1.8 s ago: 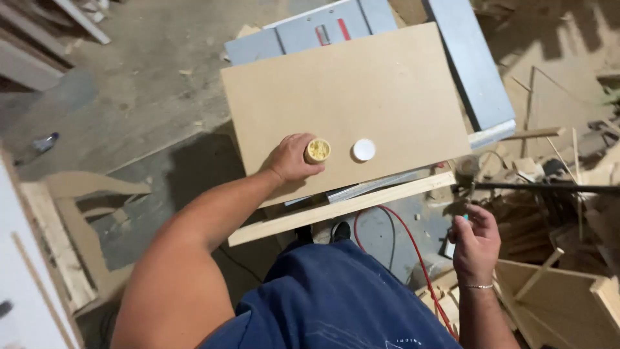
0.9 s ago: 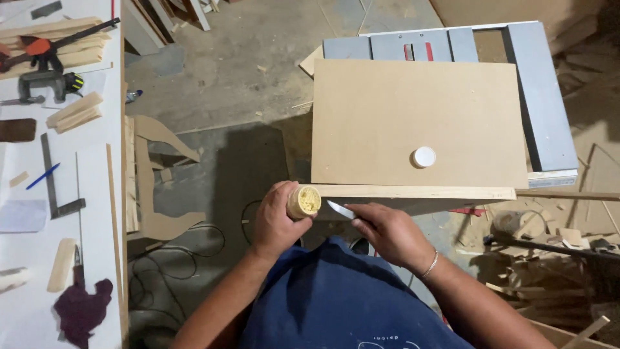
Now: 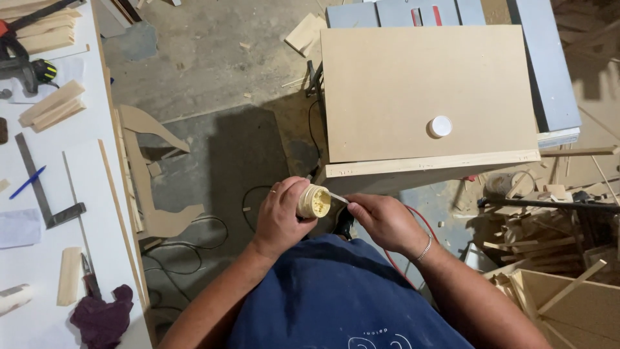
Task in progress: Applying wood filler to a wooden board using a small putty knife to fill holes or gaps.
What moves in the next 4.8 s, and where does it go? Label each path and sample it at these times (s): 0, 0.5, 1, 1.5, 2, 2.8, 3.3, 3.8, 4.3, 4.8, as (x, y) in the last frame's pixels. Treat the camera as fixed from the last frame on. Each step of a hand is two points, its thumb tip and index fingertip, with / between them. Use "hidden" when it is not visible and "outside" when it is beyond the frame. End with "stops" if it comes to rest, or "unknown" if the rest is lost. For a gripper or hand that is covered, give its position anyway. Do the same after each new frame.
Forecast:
small jar of yellow wood filler: (314, 202) (310, 201) (316, 212) (328, 212) (327, 209) (324, 212) (323, 213) (327, 217) (326, 216) (333, 215)
small putty knife with teal handle: (347, 202) (356, 202) (366, 181) (368, 179) (371, 187) (378, 198) (380, 205) (365, 183) (361, 181) (360, 181)
left hand: (314, 210)/(308, 181) (318, 212)/(305, 181) (322, 222)/(311, 194) (329, 222)/(327, 195) (329, 221)/(326, 192) (326, 224)/(322, 195) (324, 226)/(321, 197) (327, 229)/(326, 200) (327, 227)/(326, 198) (331, 227)/(333, 197)
right hand: (347, 204)/(339, 199) (357, 209)/(349, 195) (376, 189)/(366, 174) (379, 184)/(367, 177) (379, 198)/(370, 184) (379, 205)/(373, 190) (381, 205)/(375, 191) (375, 195)/(366, 183) (369, 187)/(358, 175) (370, 191)/(361, 181)

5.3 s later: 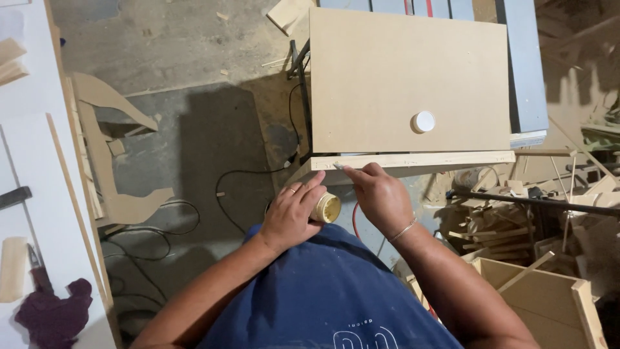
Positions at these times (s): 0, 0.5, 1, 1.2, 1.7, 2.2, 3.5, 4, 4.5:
small putty knife with teal handle: (346, 170) (348, 167) (355, 171) (348, 170) (345, 172) (347, 170) (349, 168) (351, 187) (338, 203)
right hand: (357, 183)/(346, 169) (361, 178)/(349, 169) (365, 181)/(357, 176) (358, 181)/(349, 174) (355, 186)/(347, 178) (362, 181)/(351, 172) (360, 181)/(351, 171) (359, 201)/(351, 187) (354, 208)/(338, 204)

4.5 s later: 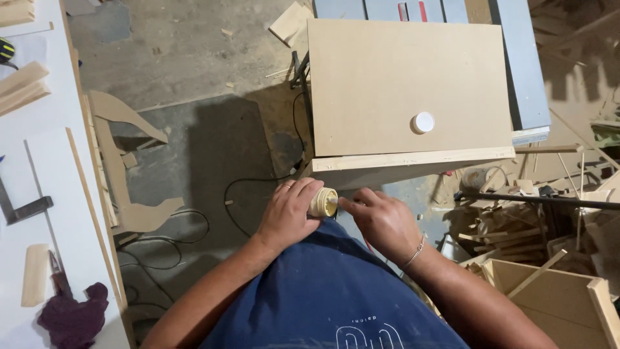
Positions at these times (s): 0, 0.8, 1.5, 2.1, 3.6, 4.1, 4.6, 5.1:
small putty knife with teal handle: (340, 203) (346, 220) (337, 218) (346, 196) (334, 171) (335, 172) (343, 171) (340, 176)
left hand: (316, 215)/(323, 185) (315, 215)/(325, 186) (308, 227)/(325, 196) (308, 221)/(316, 188) stops
right hand: (356, 207)/(340, 204) (350, 216)/(338, 213) (352, 217)/(338, 220) (355, 200)/(340, 191) (350, 184)/(338, 174) (351, 184)/(340, 177) (360, 183)/(348, 175) (356, 183)/(342, 178)

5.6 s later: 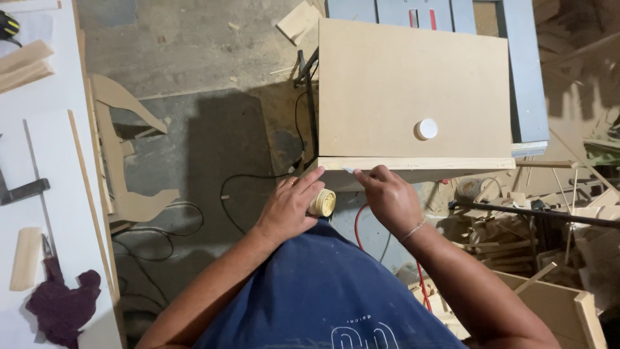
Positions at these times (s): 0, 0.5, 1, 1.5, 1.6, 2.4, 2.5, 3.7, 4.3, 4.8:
small jar of yellow wood filler: (322, 203) (322, 202) (321, 203) (320, 203) (320, 203) (318, 200) (319, 200) (311, 190) (323, 185) (319, 175)
small putty knife with teal handle: (355, 172) (359, 177) (345, 199) (339, 205) (337, 204) (336, 204) (336, 205) (340, 198) (347, 195) (348, 180)
left hand: (312, 216)/(323, 186) (312, 216)/(324, 186) (310, 219)/(322, 187) (307, 219)/(321, 187) (307, 217)/(321, 185) (306, 214)/(320, 183) (306, 215)/(321, 183) (309, 203)/(311, 170) (322, 202)/(322, 168) (315, 191)/(322, 154)
right hand: (369, 183)/(357, 176) (374, 188)/(362, 181) (363, 206)/(351, 204) (356, 206)/(345, 210) (355, 207)/(340, 209) (355, 204)/(345, 210) (352, 205)/(341, 209) (346, 204)/(335, 191) (366, 199)/(349, 195) (359, 189)/(350, 177)

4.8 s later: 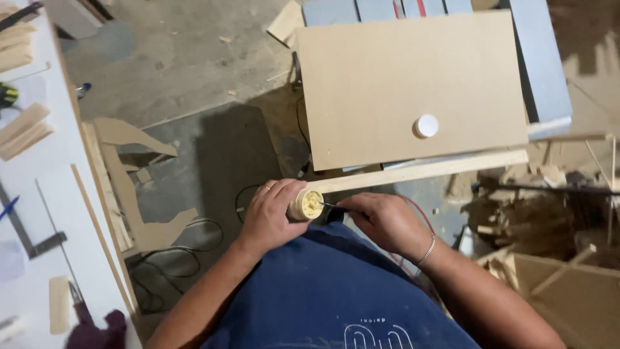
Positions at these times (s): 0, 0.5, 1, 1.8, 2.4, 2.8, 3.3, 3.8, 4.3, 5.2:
small jar of yellow wood filler: (306, 205) (287, 192) (286, 191) (290, 225) stops
small putty knife with teal handle: (336, 207) (315, 206) (315, 208) (324, 197) (324, 200) (322, 200) (322, 198) stops
left hand: (305, 220)/(306, 184) (277, 199)/(293, 173) (281, 207)/(291, 171) (281, 233)/(301, 210) stops
right hand: (348, 215)/(338, 203) (323, 211)/(319, 205) (317, 214)/(318, 203) (331, 217)/(326, 200) (332, 223)/(325, 206) (332, 222)/(322, 206) stops

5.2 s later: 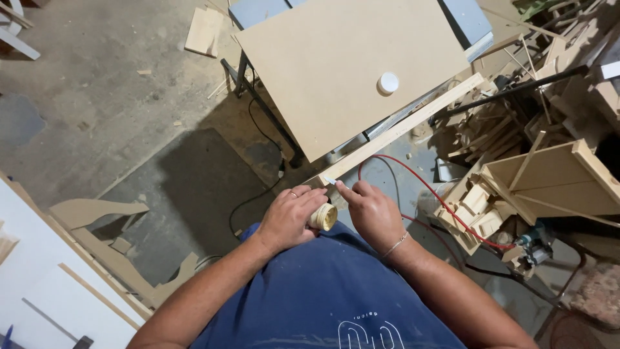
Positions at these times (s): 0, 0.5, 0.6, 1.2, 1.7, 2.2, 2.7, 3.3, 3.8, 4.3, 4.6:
small jar of yellow wood filler: (323, 217) (322, 217) (323, 218) (324, 219) (329, 212) (373, 187) (408, 175) (412, 180) (400, 175) (397, 180) (392, 181)
small putty knife with teal handle: (335, 183) (332, 182) (332, 183) (353, 191) (363, 216) (398, 199) (426, 174) (436, 176) (433, 180) (417, 176) (421, 185)
left hand: (314, 230)/(326, 200) (314, 230)/(325, 201) (313, 230)/(326, 200) (314, 232)/(327, 203) (326, 230)/(334, 195) (375, 195)/(370, 168) (412, 185)/(405, 157) (402, 196)/(414, 161) (398, 192)/(401, 156) (400, 197)/(391, 165) (394, 200)/(388, 167)
right hand: (354, 200)/(339, 188) (349, 199)/(334, 184) (350, 199)/(334, 184) (364, 204)/(352, 188) (379, 221)/(365, 213) (409, 197)/(396, 200) (437, 175)/(422, 173) (453, 171)/(447, 179) (445, 178)/(431, 175) (437, 177)/(422, 176) (439, 183)/(423, 183)

